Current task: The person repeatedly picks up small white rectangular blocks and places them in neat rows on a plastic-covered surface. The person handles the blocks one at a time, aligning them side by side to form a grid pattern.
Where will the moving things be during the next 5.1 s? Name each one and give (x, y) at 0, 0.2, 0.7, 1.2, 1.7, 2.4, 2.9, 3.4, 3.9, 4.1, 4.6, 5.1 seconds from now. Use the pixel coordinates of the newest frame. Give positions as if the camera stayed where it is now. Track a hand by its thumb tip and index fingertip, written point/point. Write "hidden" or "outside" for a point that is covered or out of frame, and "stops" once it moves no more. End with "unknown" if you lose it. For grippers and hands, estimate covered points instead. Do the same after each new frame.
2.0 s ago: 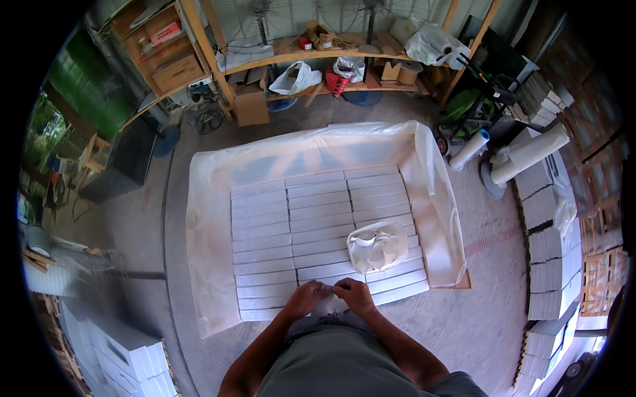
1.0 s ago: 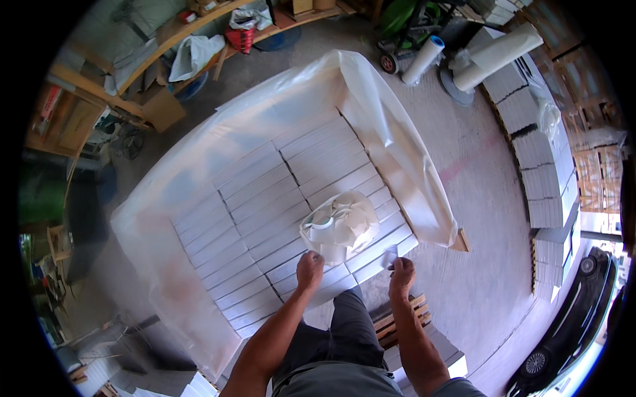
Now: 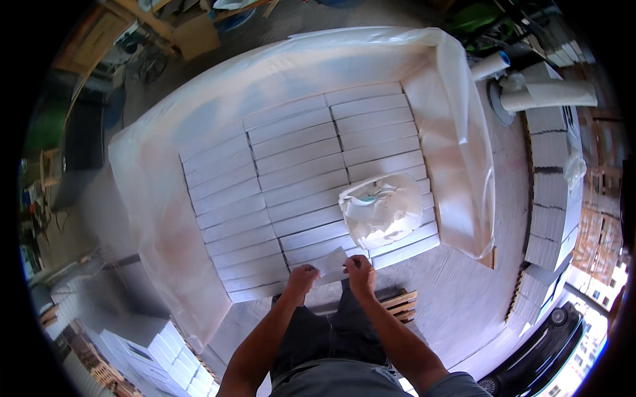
white adhesive label: (330, 266) (312, 256) (296, 227) (294, 227) (285, 227) (290, 226) stops
stack of white labels: hidden hidden hidden hidden hidden (283, 291) (285, 291) (287, 291) (289, 291) (293, 321) (290, 337) (299, 341)
left hand: (317, 272)/(318, 275) (301, 259)/(302, 262) (284, 231)/(283, 234) (285, 230)/(282, 234) (270, 243)/(267, 250) (280, 267)/(288, 272) (299, 264)/(287, 248) (289, 246)/(278, 227) (292, 266)/(299, 275) (289, 289)/(309, 298) (280, 307)/(311, 324) (290, 311)/(319, 325)
right hand: (348, 260)/(349, 260) (329, 250)/(331, 251) (310, 228)/(313, 230) (308, 228)/(313, 231) (290, 225)/(290, 228) (303, 250)/(303, 248) (322, 287)/(325, 281) (347, 292)/(348, 290) (330, 292)/(332, 286) (305, 309)/(307, 293) (301, 330)/(302, 320) (314, 326)/(314, 319)

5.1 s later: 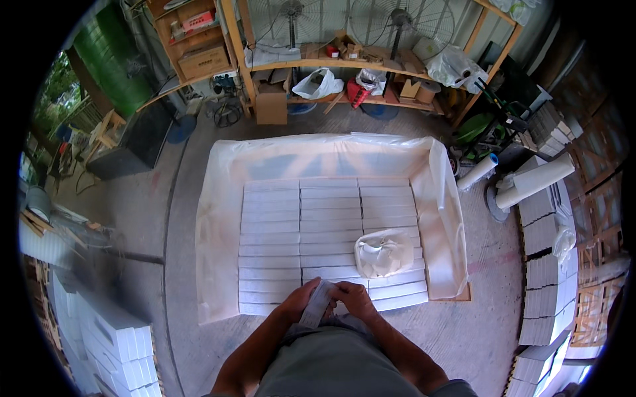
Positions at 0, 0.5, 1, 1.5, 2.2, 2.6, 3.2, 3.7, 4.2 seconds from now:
white adhesive label: (323, 294) (338, 280) (327, 295) (323, 301) (320, 298) (324, 298) (325, 294) (331, 294) (356, 294)
left hand: (317, 278)/(334, 294) (315, 280)/(332, 293) (327, 288)/(331, 289) (326, 292)/(331, 292) (326, 293)/(326, 294) (329, 294)/(327, 295) (326, 287)/(325, 287) (330, 287)/(329, 289) (347, 287)/(342, 288)
right hand: (332, 290)/(331, 292) (353, 274)/(350, 279) (340, 286)/(335, 287) (341, 289)/(335, 292) (335, 291)/(333, 291) (336, 292)/(336, 289) (338, 286)/(341, 281) (344, 284)/(343, 283) (357, 288)/(357, 287)

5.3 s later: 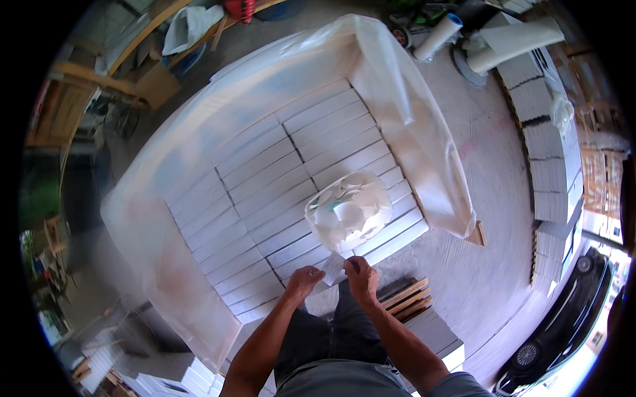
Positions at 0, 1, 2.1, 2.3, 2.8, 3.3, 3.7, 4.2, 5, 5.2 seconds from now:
white adhesive label: (333, 267) (264, 242) stops
stack of white labels: hidden hidden hidden hidden hidden (284, 316) (282, 332) (279, 337) (284, 345) (284, 351)
left hand: (323, 272)/(321, 277) (262, 234)/(262, 236) (259, 236)/(255, 241) (256, 238)/(252, 239) (269, 258)/(258, 248) (268, 282)/(287, 288) (266, 301)/(292, 307) (261, 308)/(293, 321) (266, 316)/(296, 325) (265, 320)/(296, 323)
right hand: (347, 263)/(350, 262) (285, 230)/(286, 231) (287, 230)/(294, 235) (273, 225)/(274, 230) (291, 229)/(292, 229) (278, 300)/(281, 293) (282, 318)/(286, 313) (284, 323)/(287, 318) (293, 323)/(290, 316) (297, 314)/(296, 304)

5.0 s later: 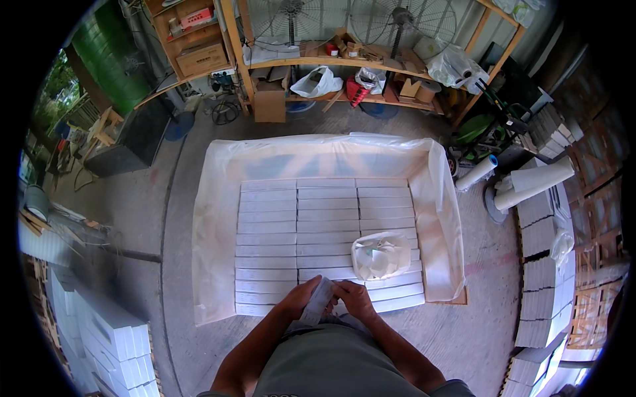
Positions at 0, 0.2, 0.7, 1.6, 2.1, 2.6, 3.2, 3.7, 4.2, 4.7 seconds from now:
white adhesive label: (322, 291) (327, 285) (329, 290) (322, 293) (321, 296) (326, 300) (325, 296) (335, 292) (352, 295) (411, 296)
left hand: (317, 276)/(334, 292) (318, 275)/(336, 289) (323, 280)/(328, 283) (325, 287)/(328, 287) (326, 289)/(327, 288) (332, 291)/(329, 289) (331, 288)/(329, 289) (328, 281)/(333, 284) (348, 287)/(344, 289) (360, 267)/(356, 268)
right hand: (335, 288)/(331, 286) (342, 281)/(341, 278) (344, 280)/(341, 279) (337, 285)/(335, 287) (338, 288)/(335, 289) (338, 291)/(341, 287) (338, 288)/(342, 285) (348, 284)/(348, 285) (351, 291)/(352, 287) (418, 299)/(413, 300)

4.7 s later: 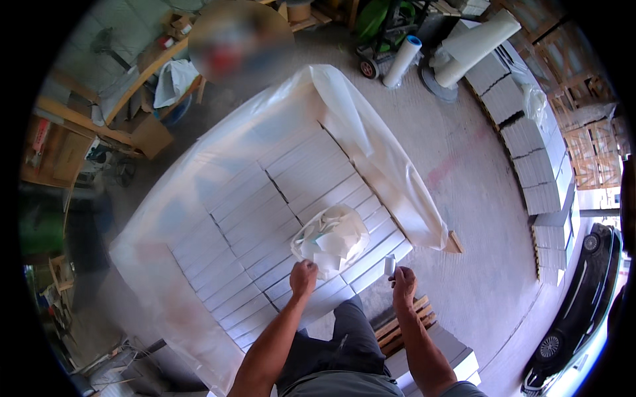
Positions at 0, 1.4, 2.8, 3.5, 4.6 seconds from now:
white adhesive label: (390, 265) (265, 268) (250, 258) stops
left hand: (314, 265)/(313, 265) (260, 277)/(264, 282) (246, 272)/(246, 278) (263, 298)/(269, 303) (257, 328)/(279, 334)
right hand: (399, 269)/(394, 271) (277, 266)/(281, 267) (255, 247)/(256, 252) (258, 268)/(258, 272) (273, 342)/(275, 335)

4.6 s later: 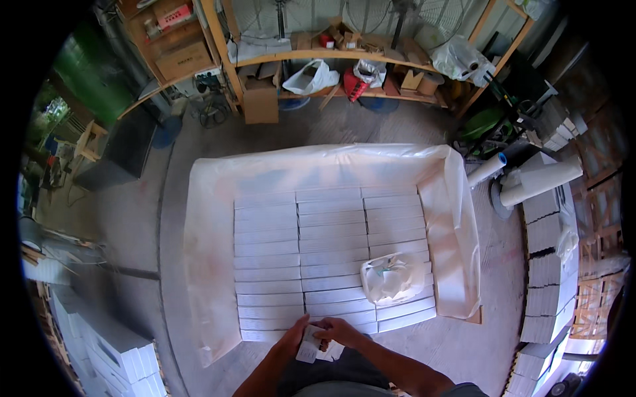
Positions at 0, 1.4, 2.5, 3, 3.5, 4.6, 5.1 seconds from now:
stack of white labels: (309, 344) (324, 360) hidden hidden hidden hidden hidden
left hand: (308, 315)/(326, 329) (338, 325)/(346, 329) (341, 334)/(344, 332) (338, 334)/(341, 332) (341, 338)/(341, 335) (341, 329)/(340, 329) (348, 331)/(351, 326)
right hand: (316, 334)/(317, 329) (359, 327)/(354, 329) (361, 332)/(351, 332) (353, 333)/(349, 330) (351, 334)/(351, 328) (354, 331)/(356, 324) (360, 327)/(359, 323)

